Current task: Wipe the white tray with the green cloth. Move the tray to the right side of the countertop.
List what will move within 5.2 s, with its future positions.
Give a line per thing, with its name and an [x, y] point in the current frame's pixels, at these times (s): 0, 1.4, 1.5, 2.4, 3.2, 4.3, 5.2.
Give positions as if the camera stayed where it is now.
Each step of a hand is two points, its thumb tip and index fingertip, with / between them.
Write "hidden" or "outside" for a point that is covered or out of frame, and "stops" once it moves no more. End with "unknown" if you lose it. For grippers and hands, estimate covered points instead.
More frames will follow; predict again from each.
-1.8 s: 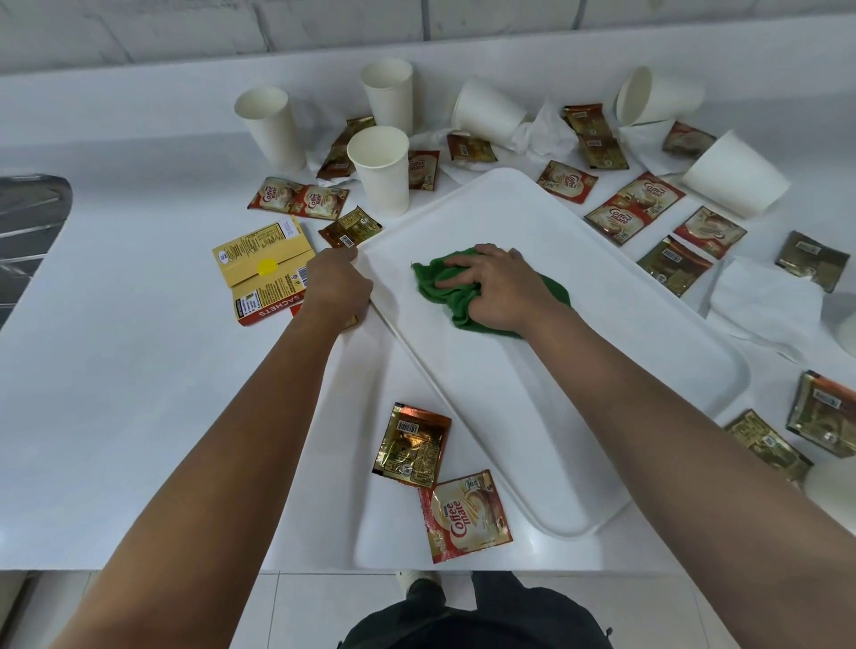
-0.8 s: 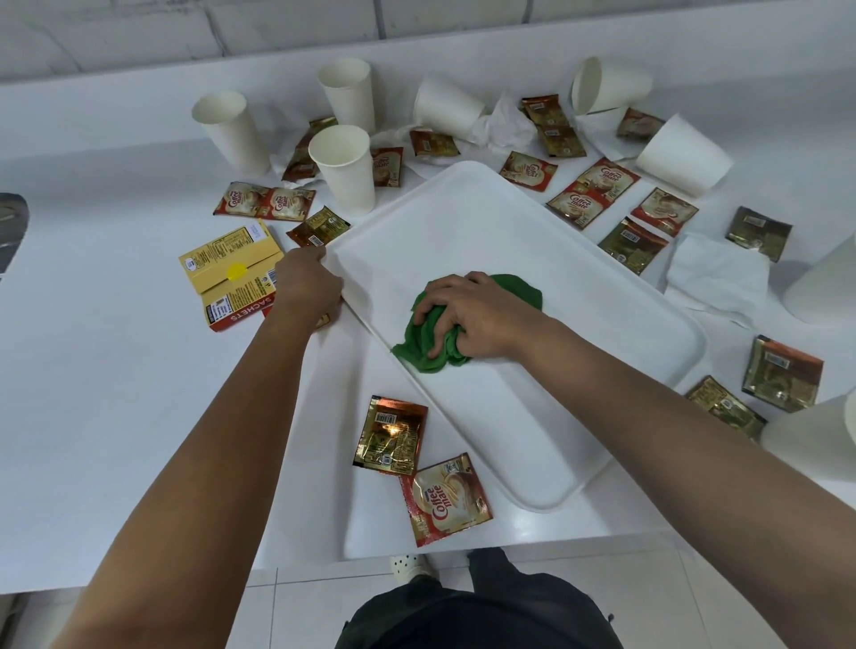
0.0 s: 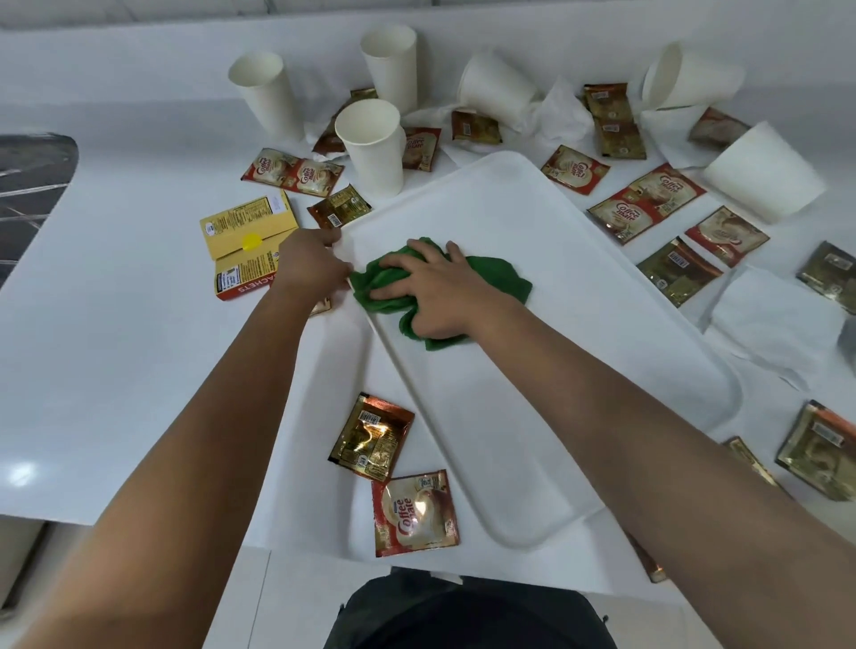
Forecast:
green cloth: [435, 292] [469, 302] [469, 311] [266, 316] [195, 395] [246, 406] [246, 406]
white tray: [538, 345] [538, 345] [538, 345] [538, 345] [538, 345] [494, 331] [509, 332]
left hand: [347, 268]/[331, 232] [346, 261]/[332, 228] [345, 258]/[331, 224] [243, 314]/[292, 293] [186, 376]/[177, 369] [388, 236]/[394, 215] [379, 214]/[391, 196]
right hand: [418, 314]/[367, 292] [459, 278]/[463, 256] [460, 283]/[463, 261] [303, 258]/[334, 240] [242, 358]/[268, 335] [606, 401]/[645, 383] [705, 429]/[742, 414]

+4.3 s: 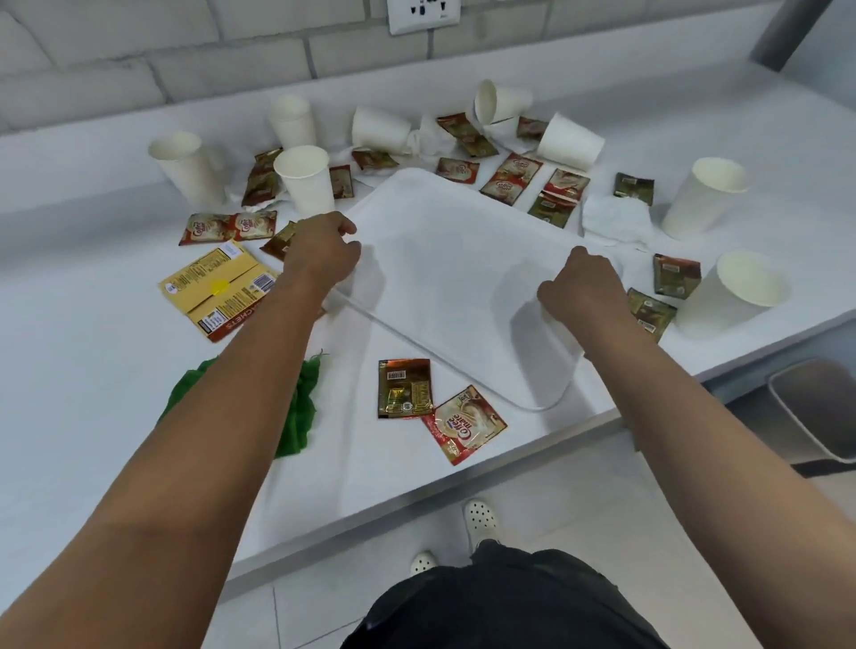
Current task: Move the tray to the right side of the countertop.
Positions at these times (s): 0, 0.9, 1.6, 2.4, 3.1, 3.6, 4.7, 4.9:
white tray: [457, 284] [464, 289] [467, 278] [455, 235] [499, 204] [712, 146] [836, 62] [828, 61]
left hand: [353, 236]/[349, 224] [328, 234]/[330, 221] [320, 214]/[324, 209] [274, 189]/[276, 181] [301, 196]/[308, 167] [499, 180]/[491, 144] [668, 91]/[657, 61] [688, 80]/[669, 59]
right hand: [554, 288]/[570, 270] [613, 289]/[626, 273] [624, 273]/[620, 283] [660, 210]/[657, 194] [704, 171]/[695, 154] outside outside outside

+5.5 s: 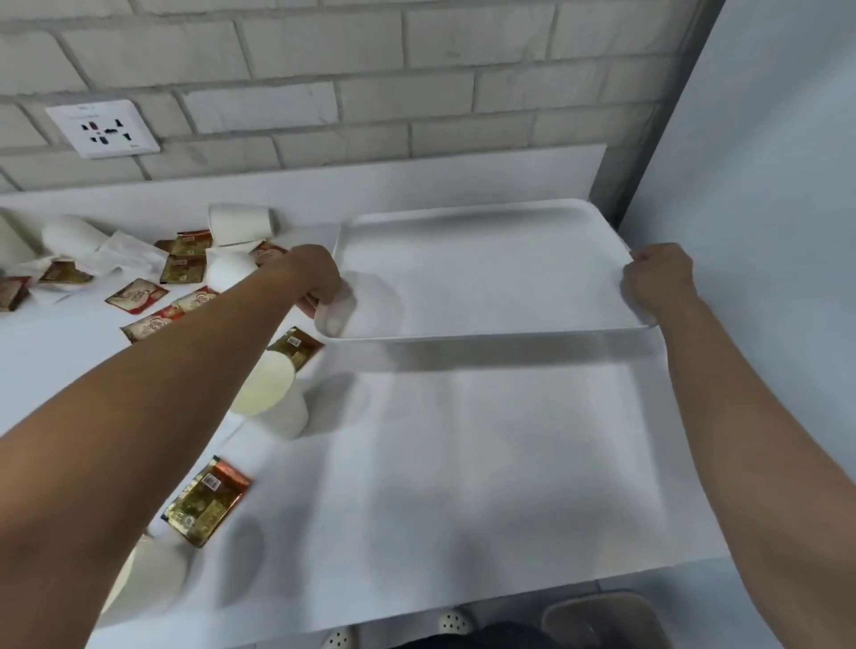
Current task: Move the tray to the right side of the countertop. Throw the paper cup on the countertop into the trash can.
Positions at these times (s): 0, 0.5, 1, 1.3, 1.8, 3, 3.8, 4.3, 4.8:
white paper cup: [140, 578] [140, 578] [140, 578] [140, 578] [140, 578] [140, 578] [140, 578] [102, 576] [128, 559]
white paper cup: [272, 393] [272, 393] [272, 393] [272, 393] [272, 393] [272, 393] [272, 393] [260, 398] [274, 430]
left hand: [319, 295]/[326, 303] [364, 297]/[364, 307] [364, 289]/[360, 294] [365, 281]/[362, 286] [363, 275]/[364, 281] [345, 266]/[331, 249] [50, 483]/[69, 416] outside/[35, 518] [141, 616]/[72, 507]
right hand: [642, 278]/[634, 278] [623, 289]/[620, 285] [606, 275]/[608, 263] [601, 265]/[596, 259] [597, 258]/[597, 249] [419, 283]/[410, 263] [259, 430]/[298, 347] [230, 438]/[282, 361] [252, 464]/[304, 391]

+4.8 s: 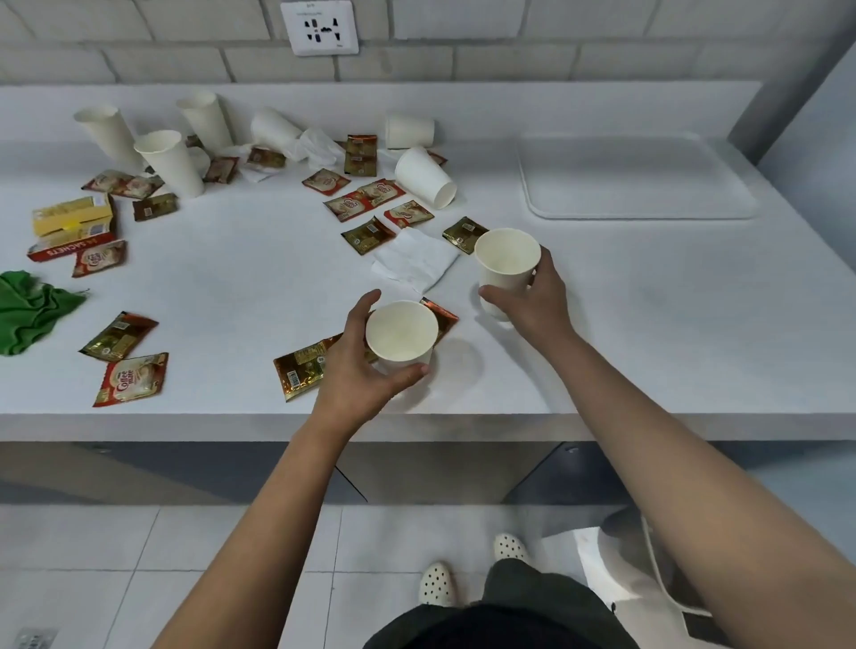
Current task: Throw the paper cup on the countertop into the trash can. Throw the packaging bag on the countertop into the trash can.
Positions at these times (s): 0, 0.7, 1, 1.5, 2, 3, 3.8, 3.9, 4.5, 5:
white paper cup: [401, 339] [741, 424] [773, 520] [719, 531] [689, 558] stops
white paper cup: [506, 265] [812, 402] [840, 518] [726, 563] [647, 556] stops
gold double sachet: [310, 365] [310, 365] [310, 365] [310, 365] [310, 365] [310, 365] [338, 339] [345, 332] [702, 403] [796, 554]
gold sachet: [440, 318] [440, 318] [440, 318] hidden hidden hidden [427, 326] [434, 326] [772, 394] outside
left hand: [430, 366]/[382, 287] [823, 495]/[782, 379] [846, 589]/[810, 490] [762, 568]/[735, 490] [782, 552]/[773, 522] [469, 339]/[464, 316] [347, 358]/[323, 326] [354, 352]/[330, 329] [667, 391]/[674, 386] [790, 542]/[781, 528]
right hand: [485, 289]/[522, 244] [814, 428]/outside outside [791, 591]/[823, 588] [803, 586]/[799, 574] [538, 337]/[526, 325] [424, 338]/[451, 309] [430, 339]/[448, 306] [763, 396]/[786, 375] outside

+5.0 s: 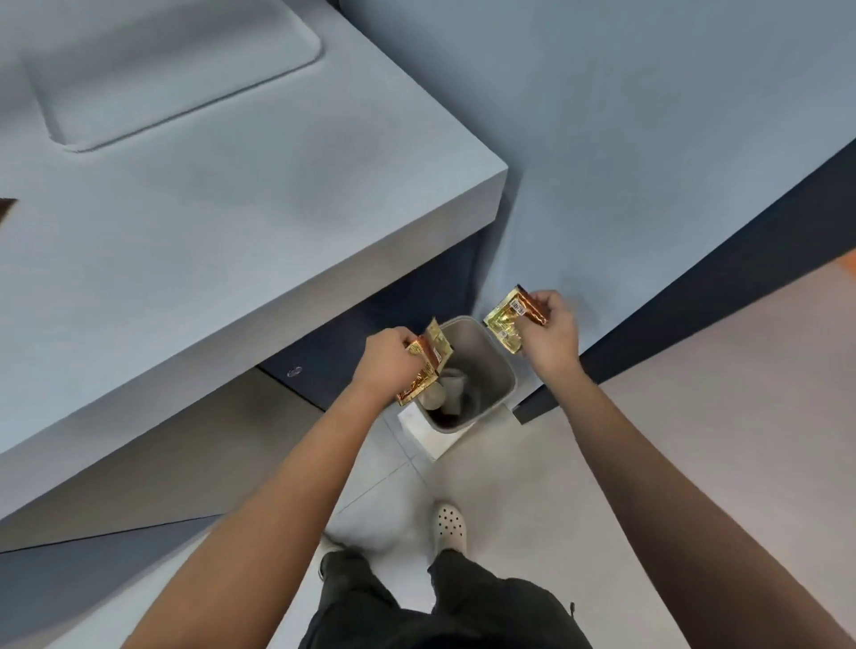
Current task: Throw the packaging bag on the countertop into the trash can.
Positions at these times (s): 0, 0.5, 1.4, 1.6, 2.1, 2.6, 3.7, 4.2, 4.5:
white paper napkin: outside outside outside outside outside outside outside [137, 244] [370, 284]
gold sachet: outside outside outside outside outside outside [6, 281] [240, 252] [427, 290]
left hand: [427, 351]/[427, 342] [425, 367]/[424, 354] [70, 296]/[83, 266] outside outside outside outside [141, 270]/[160, 236] [350, 298]/[362, 260]
right hand: [519, 318]/[524, 298] [492, 381]/[484, 366] [155, 236]/[134, 233] [42, 251]/[20, 251] outside outside/[2, 178] [37, 275]/[16, 263] [276, 248]/[259, 230] [437, 287]/[438, 268]

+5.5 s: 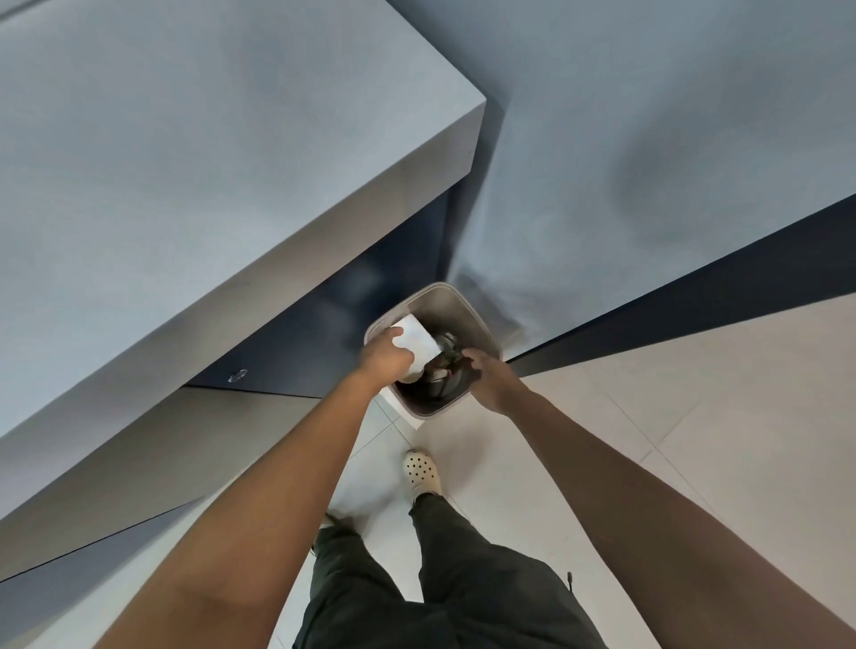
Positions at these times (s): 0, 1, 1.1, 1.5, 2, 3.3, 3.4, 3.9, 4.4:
white paper napkin: [416, 344] [377, 404] stops
white paper cup: outside outside outside outside outside outside outside outside [209, 324]
left hand: [407, 355]/[400, 328] [160, 436]/[186, 397] [3, 465]/[41, 418] outside outside outside outside outside outside
right hand: [476, 378]/[465, 349] [258, 380]/[246, 357] [142, 399]/[127, 365] outside outside outside outside outside [173, 364]/[269, 274]

